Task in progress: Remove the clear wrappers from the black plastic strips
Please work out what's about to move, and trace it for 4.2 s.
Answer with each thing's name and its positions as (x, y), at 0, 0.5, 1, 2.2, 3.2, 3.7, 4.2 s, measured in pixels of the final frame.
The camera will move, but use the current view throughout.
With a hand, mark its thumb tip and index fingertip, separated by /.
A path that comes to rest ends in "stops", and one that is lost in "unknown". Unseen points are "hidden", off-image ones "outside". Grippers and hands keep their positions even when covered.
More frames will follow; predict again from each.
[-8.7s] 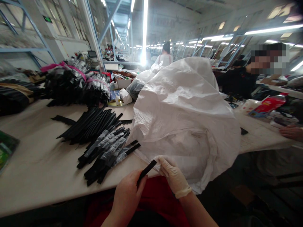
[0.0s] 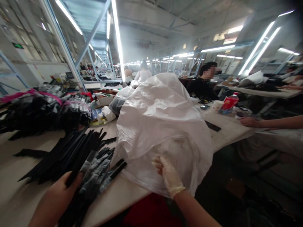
bunch of black plastic strips: (81, 159) (83, 162) (136, 160) (122, 166) (123, 173) (130, 172) (127, 180)
clear plastic wrapper: hidden hidden hidden (134, 172) (137, 180) (141, 185) (142, 192)
left hand: (82, 176)/(78, 181) (88, 181)/(84, 186) (143, 178)/(140, 174) (133, 173)/(131, 179) (136, 180)/(133, 179) (141, 183)/(137, 182) (139, 188)/(137, 185)
right hand: (160, 158)/(156, 157) (160, 149)/(162, 151) unknown

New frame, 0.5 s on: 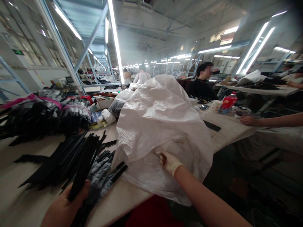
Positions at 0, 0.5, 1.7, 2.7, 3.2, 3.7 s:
bunch of black plastic strips: (84, 165) (137, 163) (123, 169) (124, 176) (131, 174) (128, 182)
clear plastic wrapper: hidden hidden (135, 174) (139, 182) (143, 187) (144, 195)
left hand: (90, 185)/(85, 190) (144, 180)/(141, 176) (135, 176)/(133, 181) (138, 182)/(135, 182) (143, 186)/(138, 185) (141, 190)/(139, 188)

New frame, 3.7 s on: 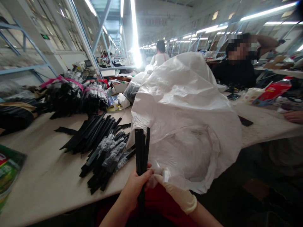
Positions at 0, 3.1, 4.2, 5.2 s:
bunch of black plastic strips: (142, 161) (131, 169) (140, 162) (143, 177)
clear plastic wrapper: (156, 174) (149, 169) hidden hidden
clear plastic wrapper: hidden hidden (156, 174) (174, 154)
left hand: (153, 170)/(151, 167) (139, 187)/(135, 193) (149, 176)/(145, 175) (144, 193)/(144, 199)
right hand: (155, 174)/(157, 175) (148, 168)/(147, 179) (159, 154)/(151, 154) (166, 151)/(164, 161)

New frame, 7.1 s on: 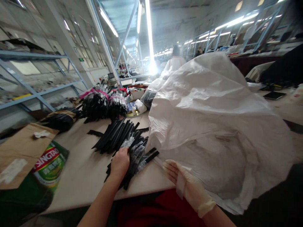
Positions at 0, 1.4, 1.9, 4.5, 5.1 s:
bunch of black plastic strips: (114, 165) (155, 160) (158, 176) (154, 184) (107, 165)
clear plastic wrapper: (181, 183) (169, 177) (183, 167) (164, 183) (128, 144)
black plastic strip: hidden hidden hidden (167, 179) (126, 148)
left hand: (124, 151)/(126, 149) (166, 176)/(162, 178) (162, 188)/(162, 195) (160, 195)/(159, 203) (127, 145)/(122, 146)
right hand: (178, 163)/(171, 161) (169, 174)/(165, 174) (179, 162)/(180, 172) (175, 166)/(159, 167) (173, 156)/(178, 158)

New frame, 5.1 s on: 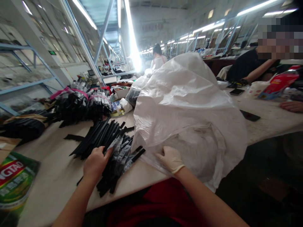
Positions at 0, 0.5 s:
bunch of black plastic strips: (88, 172) (153, 164)
clear plastic wrapper: (156, 154) (162, 176)
left hand: (111, 148)/(106, 149) (156, 169)/(158, 176)
right hand: (158, 152)/(164, 154) (162, 175)/(167, 180)

